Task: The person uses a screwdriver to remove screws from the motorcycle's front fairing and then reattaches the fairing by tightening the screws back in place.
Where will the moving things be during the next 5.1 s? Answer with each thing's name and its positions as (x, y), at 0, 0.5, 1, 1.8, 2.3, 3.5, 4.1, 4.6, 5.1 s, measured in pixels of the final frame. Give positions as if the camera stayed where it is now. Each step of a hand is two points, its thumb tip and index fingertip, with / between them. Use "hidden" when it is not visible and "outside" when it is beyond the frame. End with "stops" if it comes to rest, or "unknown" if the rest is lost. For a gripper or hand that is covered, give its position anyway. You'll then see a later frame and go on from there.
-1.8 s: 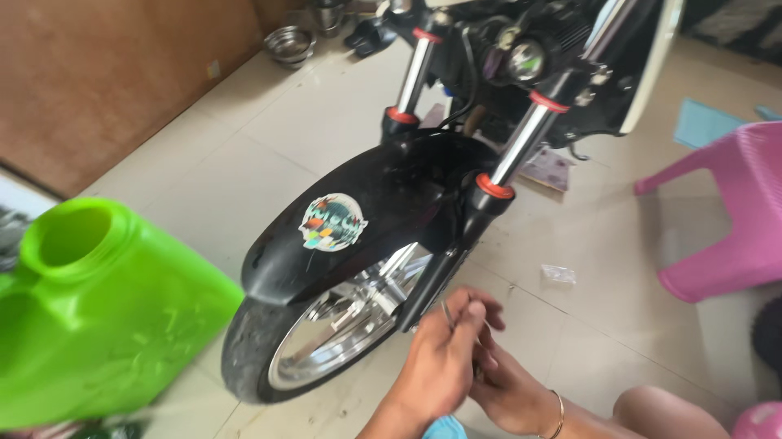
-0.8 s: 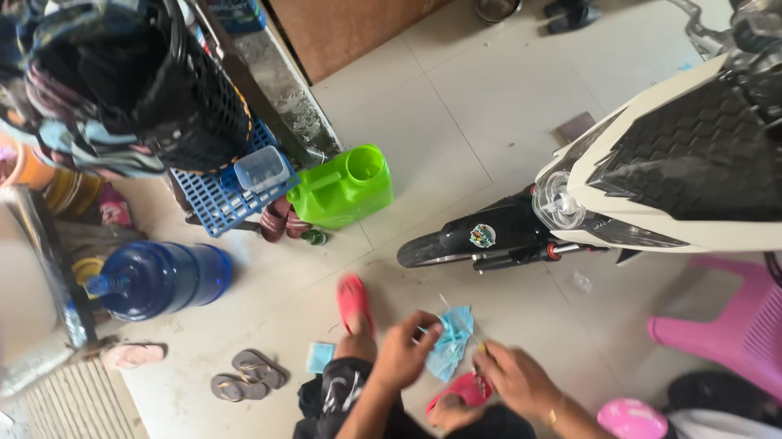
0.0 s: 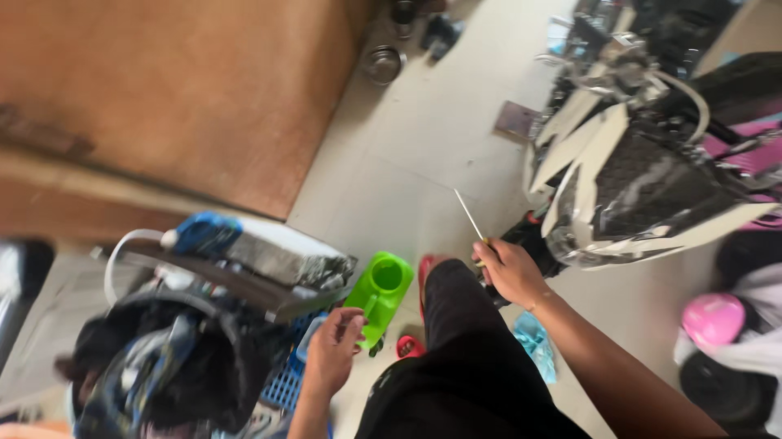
screwdriver with black and yellow handle: (483, 239) (503, 106) (523, 103) (487, 138) (495, 205) (522, 198) (523, 197) (522, 197) (524, 204)
left hand: (358, 321)/(362, 317) (438, 84)/(436, 91) (488, 7)/(483, 14) (513, 68)/(522, 71) (534, 152)/(550, 146) (532, 171)/(550, 167) (533, 169)/(551, 167) (530, 165)/(549, 161) (529, 149)/(545, 145)
right hand: (478, 245)/(477, 260) (498, 109)/(496, 128) (524, 106)/(523, 112) (484, 137)/(479, 140) (493, 201)/(494, 199) (518, 202)/(523, 199) (519, 197)/(524, 196) (519, 199)/(523, 198) (519, 205)/(521, 205)

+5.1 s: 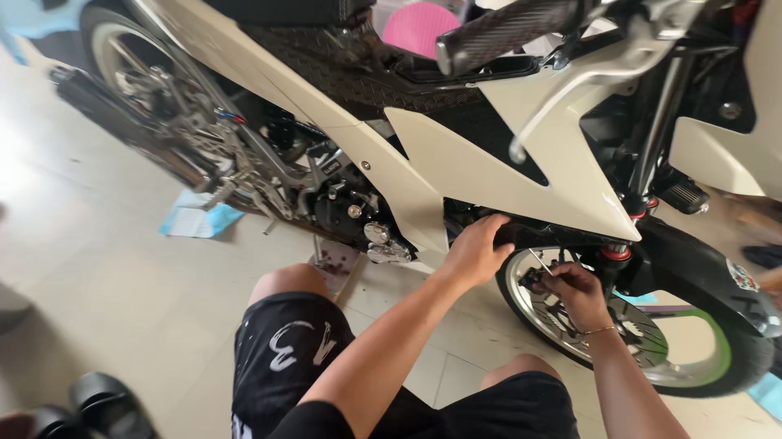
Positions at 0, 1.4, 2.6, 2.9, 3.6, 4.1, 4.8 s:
left hand: (514, 245)/(510, 217) (489, 229)/(500, 234) (485, 228)/(500, 230) (488, 229)/(501, 232) (488, 229)/(500, 233) (485, 222)/(499, 228) (480, 215)/(497, 222)
right hand: (549, 279)/(550, 276) (582, 270)/(586, 260) (530, 262)/(530, 256) (527, 267)/(533, 263) (516, 253)/(521, 243) (512, 249)/(520, 239) (509, 249)/(516, 250)

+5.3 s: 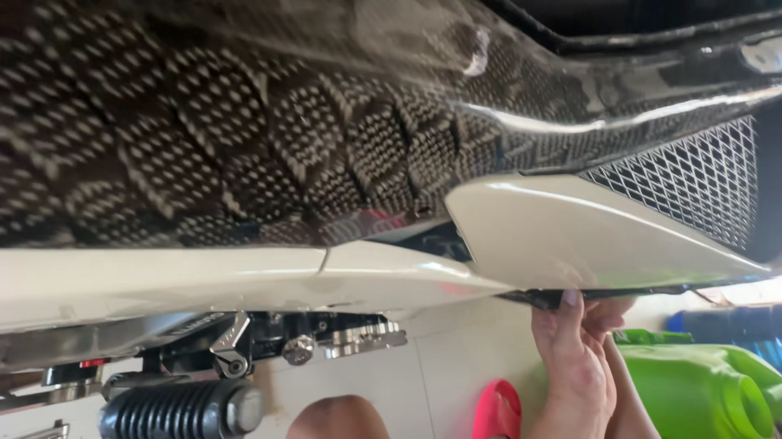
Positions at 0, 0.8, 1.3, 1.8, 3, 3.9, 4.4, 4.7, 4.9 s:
left hand: (574, 288)/(563, 267) (603, 302)/(595, 290) (603, 304)/(580, 266) (583, 312)/(592, 282) (622, 307)/(597, 270) (622, 312)/(587, 268) (624, 311)/(586, 263) (622, 311)/(591, 268) (621, 311)/(592, 271)
right hand: (606, 310)/(616, 294) (612, 290)/(612, 278) (617, 292)/(599, 279) (575, 309)/(560, 300) (600, 296)/(600, 285) (625, 286)/(603, 270) (601, 295)/(586, 274) (611, 292)/(582, 278) (614, 286)/(583, 271)

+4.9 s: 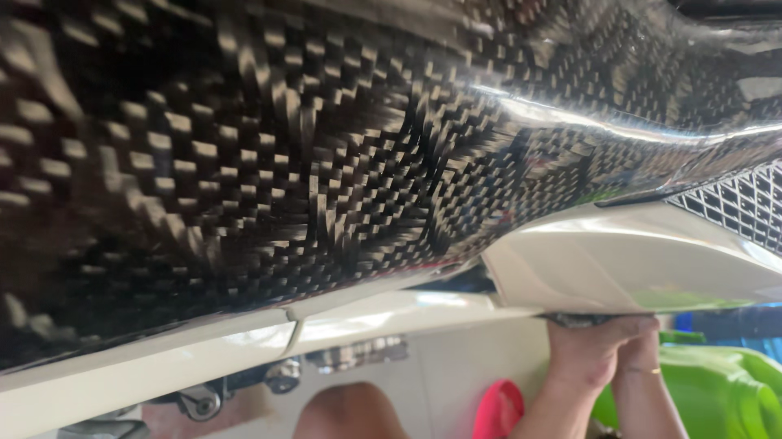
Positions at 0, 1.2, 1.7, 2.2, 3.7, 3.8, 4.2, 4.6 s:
left hand: (650, 326)/(616, 278) (659, 333)/(619, 268) (651, 331)/(625, 274) (629, 322)/(613, 280) (636, 332)/(621, 300) (637, 333)/(621, 301) (641, 334)/(627, 302) (643, 334)/(621, 280)
right hand: (634, 291)/(598, 272) (604, 292)/(624, 277) (631, 298)/(646, 292) (629, 290)/(606, 266) (633, 297)/(617, 291) (630, 295)/(614, 291) (639, 283)/(621, 270) (655, 280)/(637, 259)

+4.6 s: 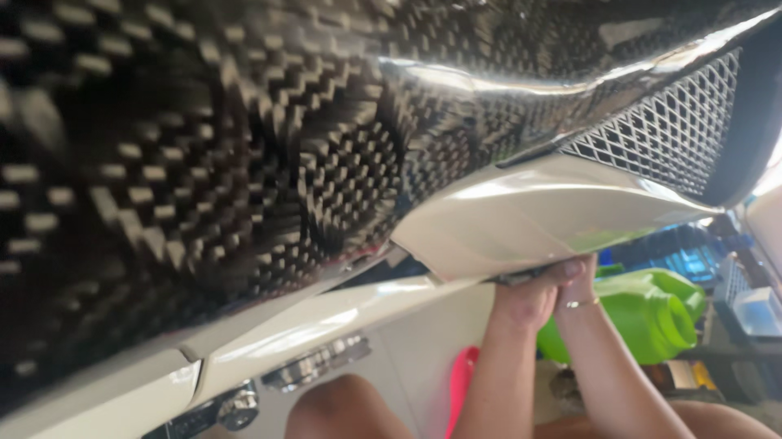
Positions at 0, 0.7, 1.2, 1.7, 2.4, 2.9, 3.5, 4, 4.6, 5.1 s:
left hand: (574, 273)/(549, 230) (579, 270)/(545, 233) (581, 268)/(545, 232) (580, 265)/(538, 233) (578, 269)/(531, 230) (576, 267)/(529, 228) (579, 266)/(522, 223) (574, 268)/(520, 229) (578, 265)/(538, 232) (574, 261)/(530, 246)
right hand: (576, 224)/(560, 209) (565, 241)/(551, 228) (570, 251)/(558, 235) (556, 256)/(557, 239) (567, 237)/(546, 224) (572, 227)/(550, 212) (530, 252)/(539, 227) (562, 224)/(540, 215) (559, 248)/(547, 229) (565, 238)/(542, 229)

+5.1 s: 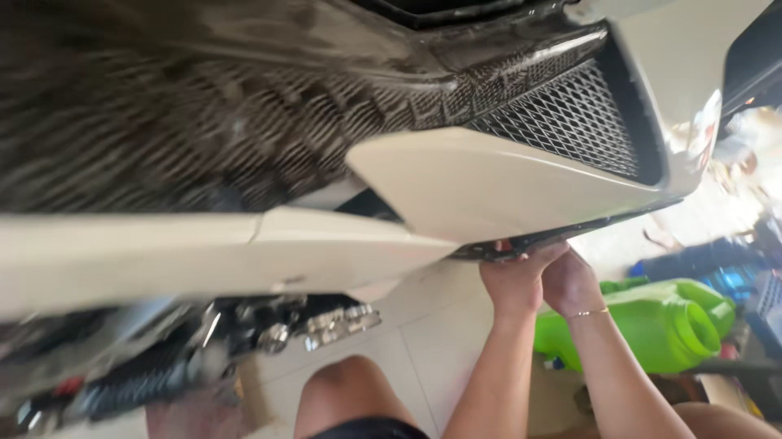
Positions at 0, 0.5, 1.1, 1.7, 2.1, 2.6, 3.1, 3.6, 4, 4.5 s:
screwdriver with black and yellow handle: hidden (548, 236) (567, 243) (586, 246) (571, 243) (568, 235) (568, 239) (566, 239) (565, 246) (561, 244)
left hand: (562, 250)/(523, 238) (570, 256)/(539, 265) (619, 262)/(602, 273) (628, 252)/(655, 235) (601, 254)/(592, 222) (575, 247)/(573, 211) (577, 250)/(577, 216) (588, 249)/(586, 212) stops
right hand: (566, 238)/(545, 230) (570, 247)/(558, 236) (590, 253)/(571, 240) (592, 250)/(587, 242) (579, 246)/(571, 239) (573, 240)/(566, 236) (572, 245)/(566, 240) (570, 239)/(566, 247) (572, 247)/(566, 250) (570, 250)/(563, 254)

